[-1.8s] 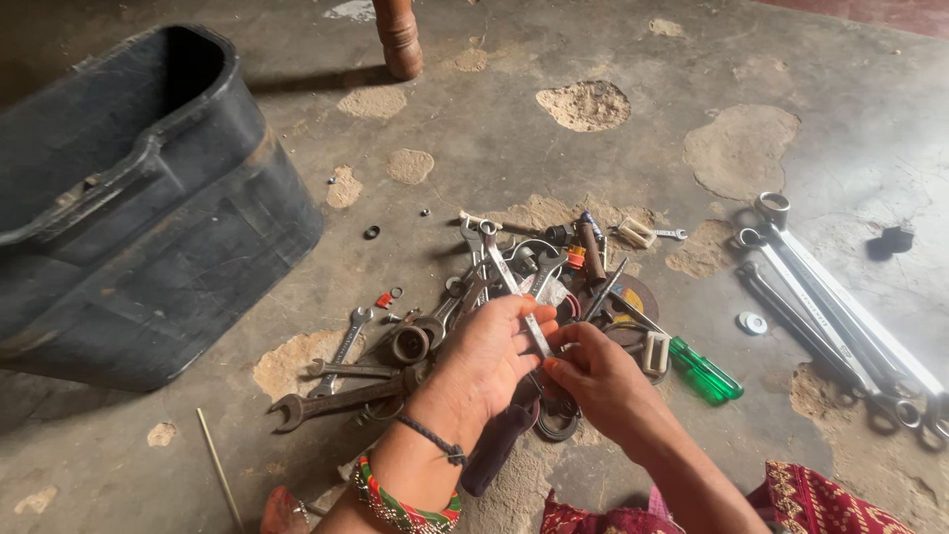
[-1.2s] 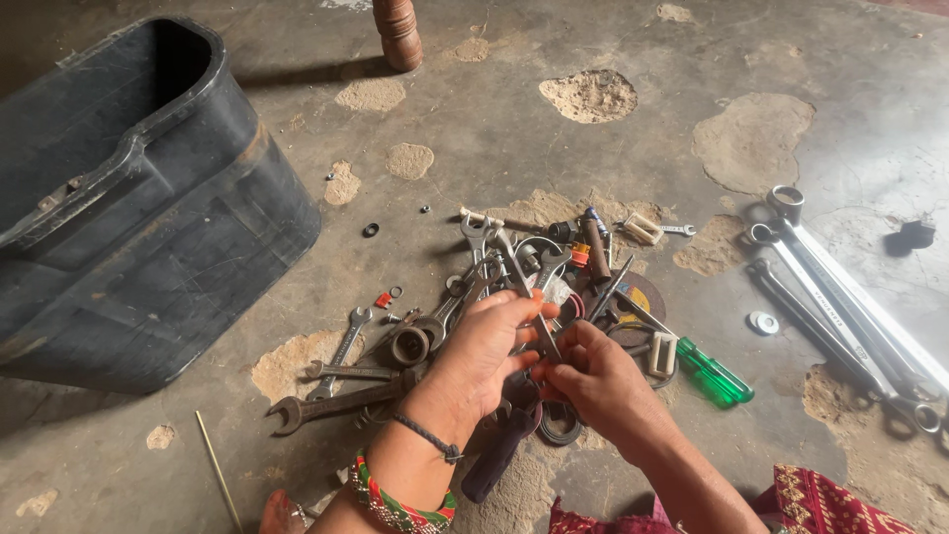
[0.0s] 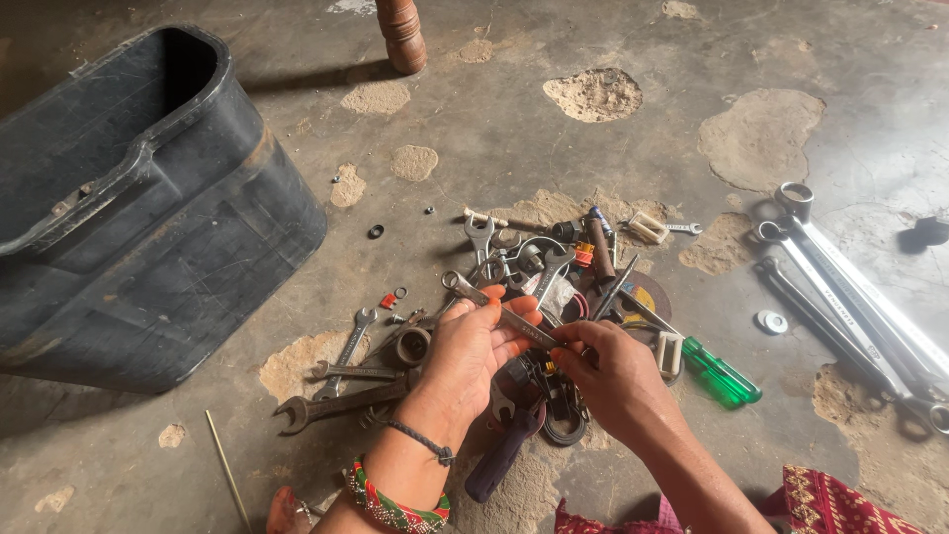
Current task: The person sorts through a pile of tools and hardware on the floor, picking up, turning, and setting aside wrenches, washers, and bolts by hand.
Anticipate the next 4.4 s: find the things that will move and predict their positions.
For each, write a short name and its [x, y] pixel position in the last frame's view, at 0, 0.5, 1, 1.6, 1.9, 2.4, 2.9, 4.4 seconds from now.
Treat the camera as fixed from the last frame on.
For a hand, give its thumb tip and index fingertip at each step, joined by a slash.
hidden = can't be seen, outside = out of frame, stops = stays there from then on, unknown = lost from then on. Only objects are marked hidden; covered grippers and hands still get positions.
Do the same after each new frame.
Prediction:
slim double-ended ring wrench: [531, 331] [533, 330] [533, 329] [532, 338] [528, 344] [525, 341] [533, 312] [545, 313]
left hand: [492, 302]/[501, 291] [496, 304]/[507, 285] [496, 312]/[510, 289] [492, 315]/[508, 293] [488, 293]/[502, 289] [469, 277]/[501, 278] [429, 292]/[451, 290] [435, 323]/[437, 292]
right hand: [554, 357]/[556, 335] [565, 349]/[555, 344] [573, 340]/[561, 338] [563, 352]/[543, 344] [557, 377]/[550, 349] [547, 368]/[541, 360] [610, 311]/[597, 312] [651, 307]/[642, 285]

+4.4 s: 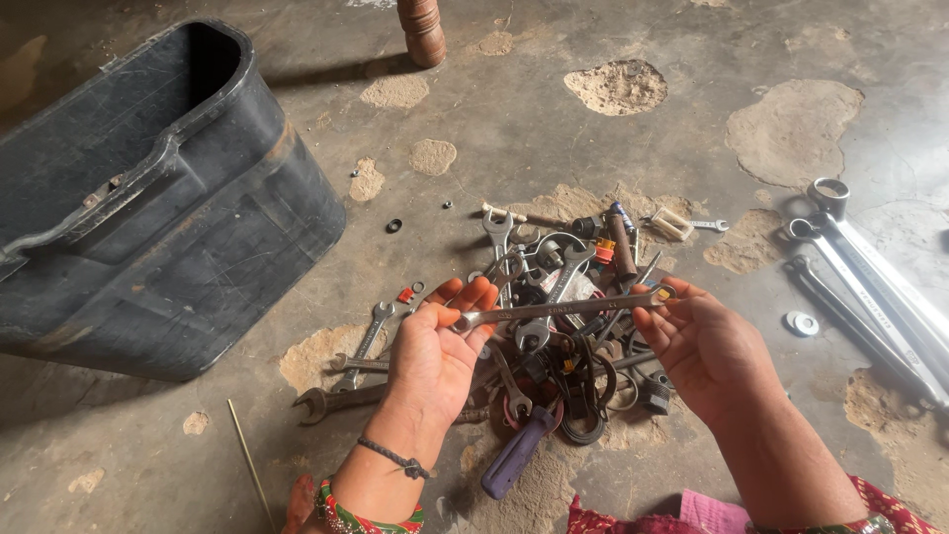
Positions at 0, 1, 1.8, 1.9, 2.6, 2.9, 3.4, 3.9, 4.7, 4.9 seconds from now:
slim double-ended ring wrench: [564, 307] [546, 313] [596, 324] [622, 329] [570, 358] [525, 325] [536, 316] [597, 319] [769, 350] [784, 321]
left hand: [453, 315]/[455, 284] [442, 318]/[445, 293] [511, 343]/[524, 330] [556, 372]/[569, 356] [522, 321]/[525, 325] [454, 294]/[457, 295] [448, 290]/[465, 300] [507, 278]/[529, 285] [713, 289]/[707, 278] [728, 271]/[723, 272]
right hand: [674, 303]/[665, 281] [645, 301]/[629, 303] [664, 290]/[655, 279] [652, 295]/[650, 277] [559, 361]/[542, 365] [581, 352]/[579, 363] [608, 327]/[601, 332] [663, 346]/[655, 343] [826, 396]/[814, 400] [836, 389]/[844, 390]

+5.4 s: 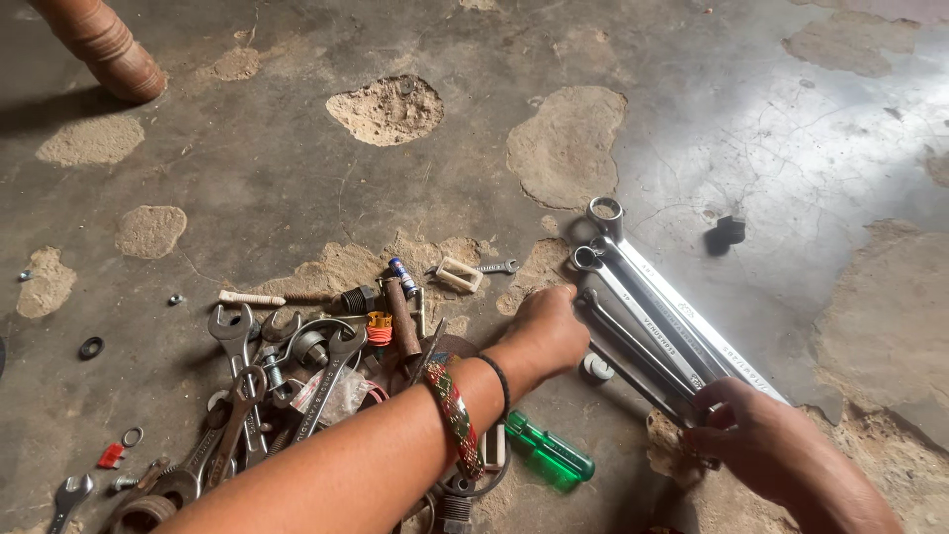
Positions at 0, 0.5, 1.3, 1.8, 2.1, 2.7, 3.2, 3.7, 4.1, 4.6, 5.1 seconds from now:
slim double-ended ring wrench: [641, 386] [620, 370] [633, 372] stops
silver double open-ended wrench: [320, 393] [320, 393] [320, 393] [320, 393] [320, 393] [338, 401] [324, 406] [344, 444] [331, 456] [310, 485] [299, 495]
left hand: [571, 321]/[570, 285] [571, 312]/[580, 297] [397, 299]/[413, 265] [188, 456]/[200, 419] [224, 473]/[239, 448] [350, 437]/[326, 419] [300, 434]/[295, 433] [350, 500]/[359, 491] [293, 480]/[308, 475] [224, 453]/[255, 468] [215, 459]/[236, 457]
right hand: [692, 437]/[697, 425] [648, 421]/[642, 402] [470, 413]/[464, 392] outside/[303, 509] outside [365, 463]/[360, 425] [380, 437]/[387, 406] [342, 476]/[332, 464] [348, 479]/[337, 489] [328, 512]/outside [347, 507]/outside

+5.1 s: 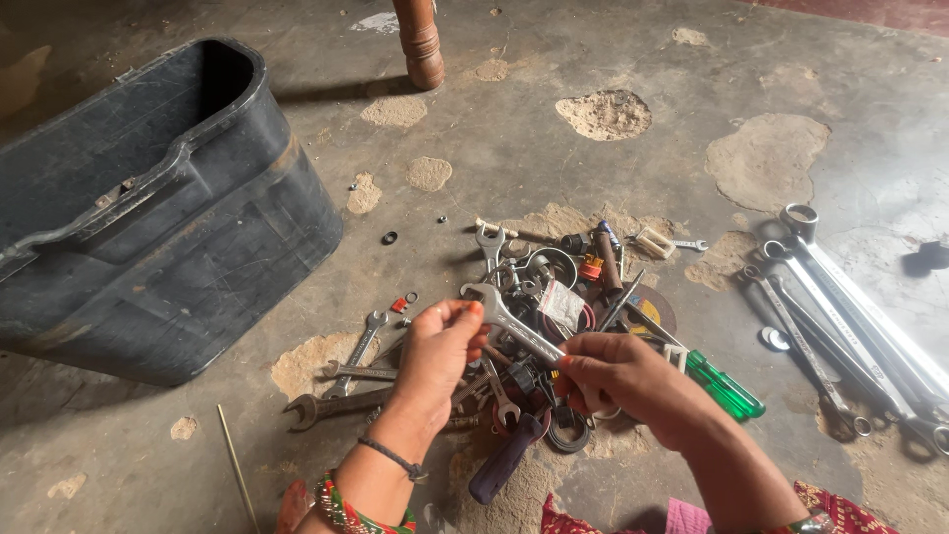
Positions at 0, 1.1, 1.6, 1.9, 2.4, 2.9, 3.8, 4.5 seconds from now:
silver double open-ended wrench: [535, 343] [545, 319] [548, 318] [548, 318] [547, 324] [527, 327] [538, 338] [552, 341]
left hand: [481, 307]/[486, 315] [475, 312]/[480, 320] [474, 312]/[480, 318] [470, 313]/[479, 315] [462, 313]/[474, 306] [444, 306]/[455, 287] [459, 296]/[475, 284] [490, 347]/[498, 348]
right hand: [566, 361]/[563, 386] [611, 332]/[598, 314] [611, 331]/[597, 314] [610, 334]/[598, 313] [602, 340]/[601, 330] [579, 364]/[583, 328] [569, 367]/[581, 345] [608, 310]/[592, 315]

